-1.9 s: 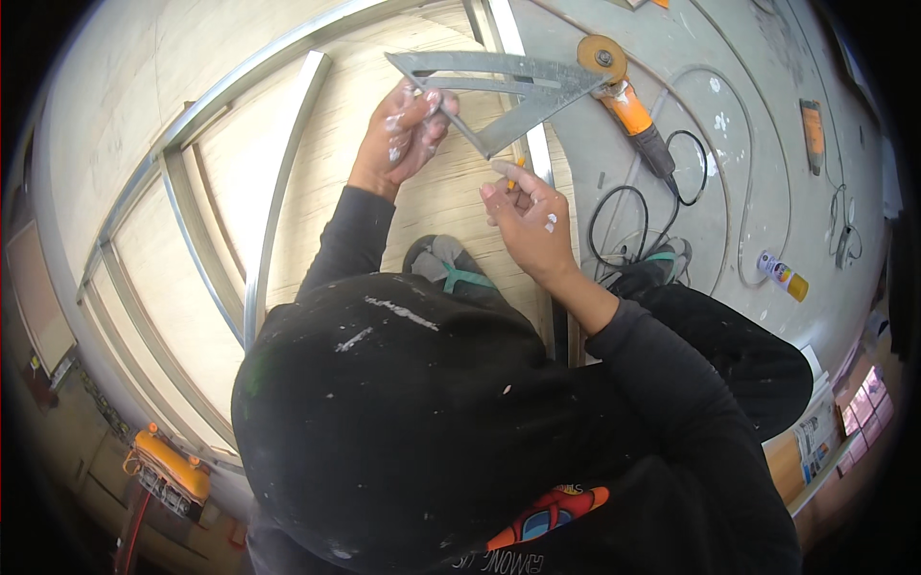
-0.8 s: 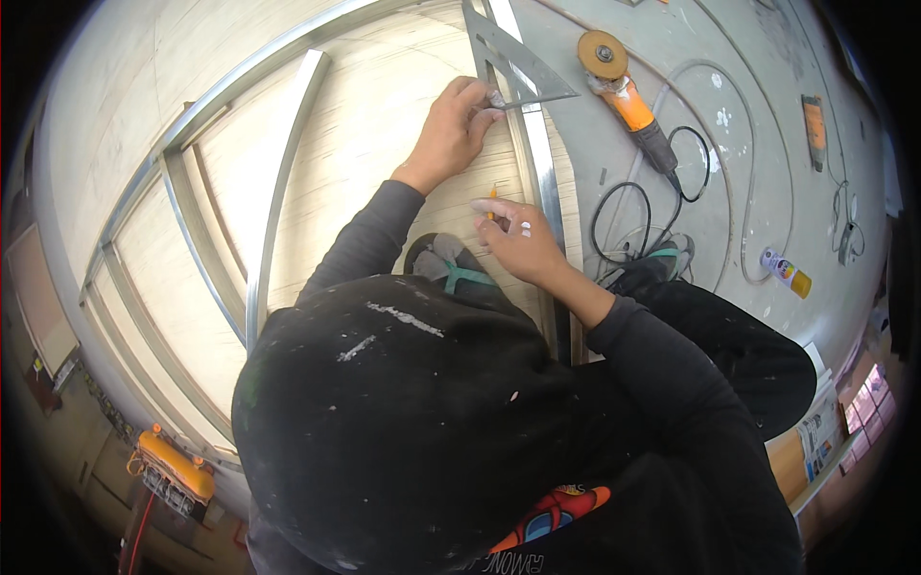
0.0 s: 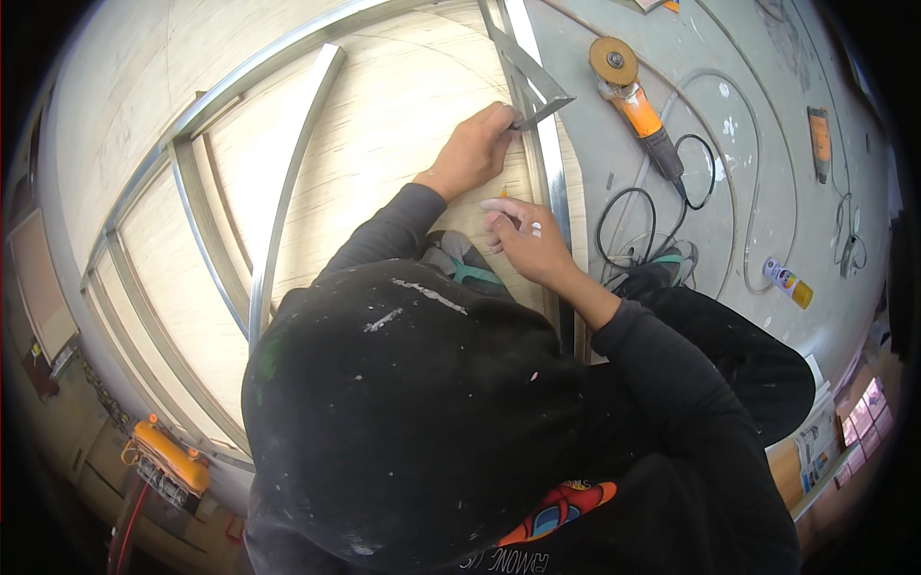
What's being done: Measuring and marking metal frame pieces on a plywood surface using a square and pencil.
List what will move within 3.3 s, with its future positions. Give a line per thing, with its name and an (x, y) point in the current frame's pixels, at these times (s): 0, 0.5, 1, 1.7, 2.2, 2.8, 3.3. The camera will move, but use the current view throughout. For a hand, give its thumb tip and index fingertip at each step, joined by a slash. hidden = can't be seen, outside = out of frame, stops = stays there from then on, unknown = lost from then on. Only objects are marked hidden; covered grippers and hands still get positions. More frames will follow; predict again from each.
gray metal triangle square: (528, 79) (535, 108) (534, 94) (536, 98) (535, 97) (530, 91) (537, 96)
yellow pencil: (504, 200) (505, 193) (522, 174) (528, 154) (527, 152) hidden hidden
right hand: (490, 218)/(483, 207) (496, 208)/(485, 203) (510, 189)/(498, 183) (516, 169)/(503, 162) (515, 166)/(503, 159) (506, 153)/(497, 144) (508, 156)/(501, 144)

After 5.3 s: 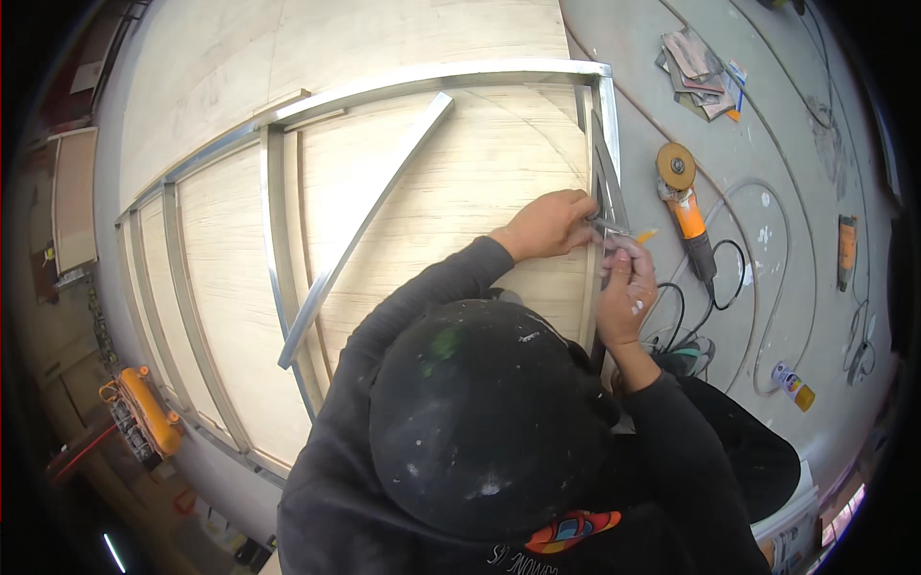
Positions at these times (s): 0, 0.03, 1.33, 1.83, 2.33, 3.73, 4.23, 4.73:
gray metal triangle square: (609, 187) (606, 188) (439, 291) stops
yellow pencil: (638, 240) (642, 238) (638, 239) (726, 187) (657, 235) (636, 215) stops
short square metal tube: (357, 223) (357, 223) (357, 218) (479, 205) (542, 143) (537, 151) (528, 148) (531, 144)
left hand: (589, 232)/(591, 214) (587, 232)/(588, 215) (352, 260)/(326, 245) (401, 199)/(408, 183) (553, 180)/(561, 166) (426, 66)/(411, 82) (391, 56)/(401, 69) (403, 66)/(416, 78)
right hand: (615, 250)/(607, 235) (620, 248)/(613, 234) (616, 251)/(620, 231) (688, 225)/(703, 184) (639, 276)/(646, 248) (628, 260)/(619, 231) (626, 258)/(620, 228) (633, 259)/(628, 227)

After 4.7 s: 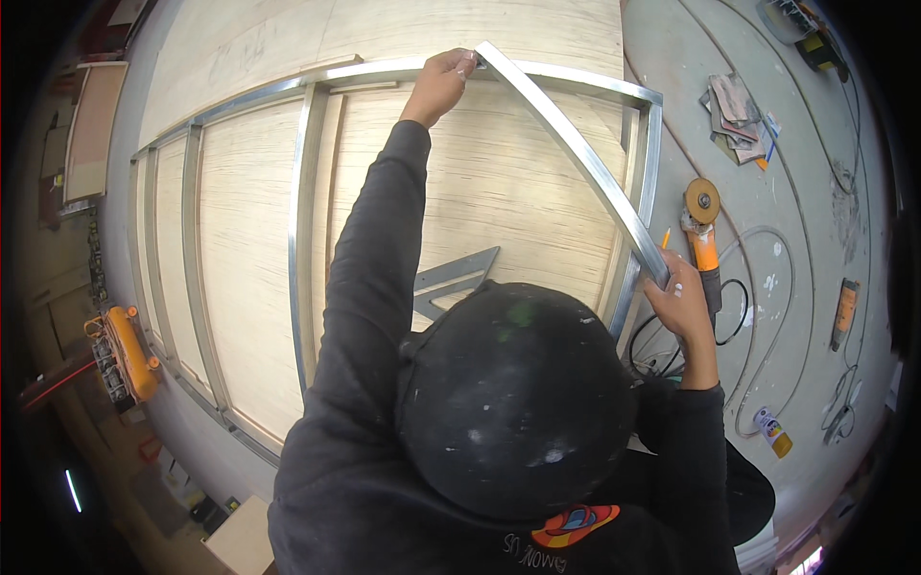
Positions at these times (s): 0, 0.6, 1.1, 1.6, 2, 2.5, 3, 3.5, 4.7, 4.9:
yellow pencil: (665, 243) (667, 240) (671, 261) (675, 271) (678, 276) (667, 282) (658, 278) (649, 266) (525, 73) (505, 68)
short square metal tube: (580, 152) (577, 146) (586, 156) (589, 165) (595, 169) (577, 180) (556, 175) (546, 162) stops
left hand: (469, 52)/(477, 66) (511, 86)/(485, 57) (532, 98)/(499, 72) (534, 106)/(506, 81) (536, 106)/(509, 83) (521, 111)/(500, 89) (501, 107)/(486, 86) (481, 92)/(473, 72) (494, 83)/(473, 62) (502, 83)/(473, 61)
right hand: (652, 280)/(651, 250) (643, 276)/(655, 252) (647, 293)/(660, 276) (650, 300)/(662, 281) (652, 306)/(668, 285) (649, 324)/(660, 292) (642, 317)/(651, 286) (636, 309)/(647, 274) (536, 84)/(528, 80) (517, 74)/(510, 69)

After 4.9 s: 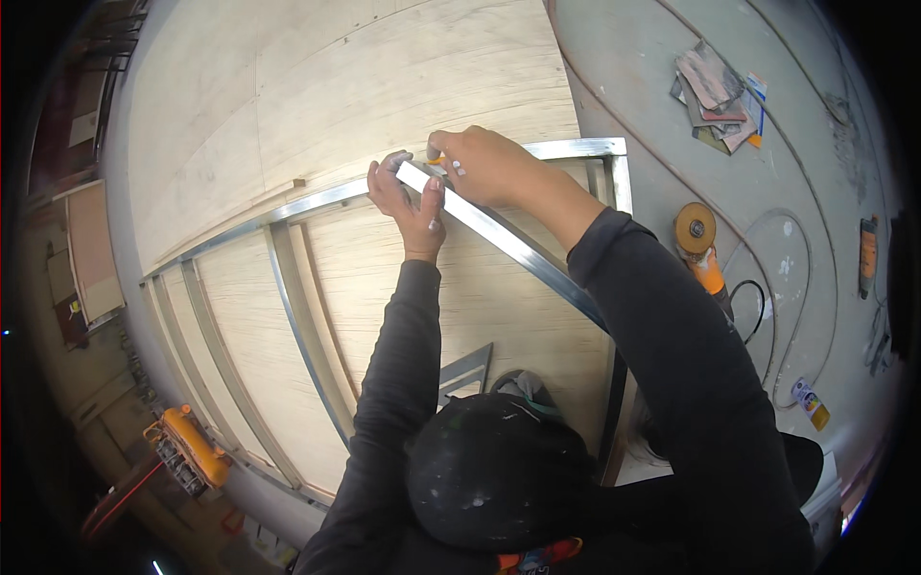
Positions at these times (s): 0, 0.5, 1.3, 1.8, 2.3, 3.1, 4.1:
yellow pencil: (436, 161) hidden hidden (484, 179) (483, 191) (424, 169) (442, 167)
short square metal tube: (507, 241) (504, 242) (507, 238) (514, 224) (510, 224) (513, 221) (518, 219)
left hand: (439, 178)/(404, 156) (437, 179)/(402, 158) (440, 176)/(404, 155) (452, 163)/(412, 146) (463, 170)/(464, 180) (427, 174)/(419, 163) (432, 159)/(440, 156)
right hand: (451, 165)/(442, 157) (465, 173)/(448, 160) (473, 176)/(470, 174) (500, 205)/(486, 188) (505, 211)/(477, 198) (493, 215)/(475, 192) (494, 215)/(479, 193)

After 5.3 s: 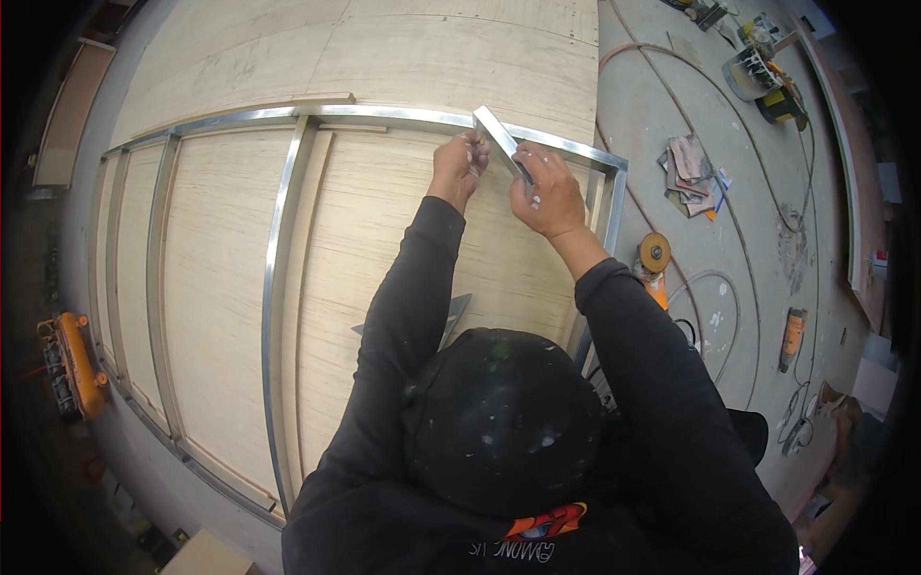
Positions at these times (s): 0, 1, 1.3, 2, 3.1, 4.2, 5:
yellow pencil: (472, 147) (473, 144) (477, 143) (475, 141) (483, 146) (482, 144) (491, 183)
left hand: (472, 138)/(481, 136) (475, 143)/(478, 135) (475, 142)/(478, 135) (472, 142)/(475, 135) (482, 142)/(484, 135) (479, 142)/(480, 134) (481, 170)/(479, 168)

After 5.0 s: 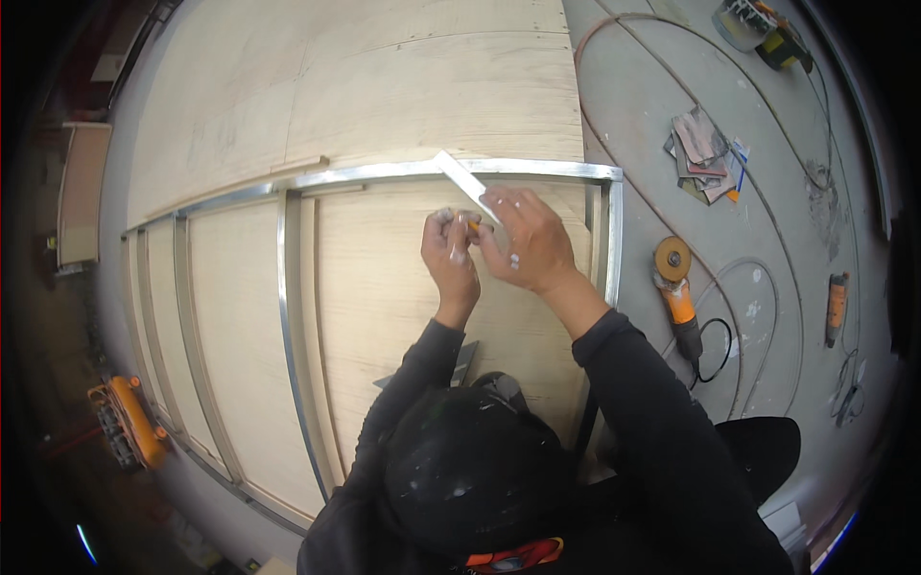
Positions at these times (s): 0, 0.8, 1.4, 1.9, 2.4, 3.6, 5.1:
yellow pencil: (472, 226) (460, 230) (496, 193) (507, 184) (523, 180) (472, 153) (579, 303)
short square metal tube: (518, 234) (508, 230) (522, 221) (523, 214) (515, 243) (505, 281) (499, 285)
left hand: (457, 215)/(457, 211) (440, 234)/(452, 231) (516, 234)/(511, 215) (530, 220)/(528, 206) (519, 233)/(516, 229) (497, 268)/(501, 265) (559, 315)/(566, 305)
right hand: (490, 231)/(486, 202) (481, 240)/(483, 232) (504, 204)/(506, 196) (511, 190)/(515, 185) (523, 186)/(521, 195) (475, 149)/(472, 145) (578, 303)/(574, 296)

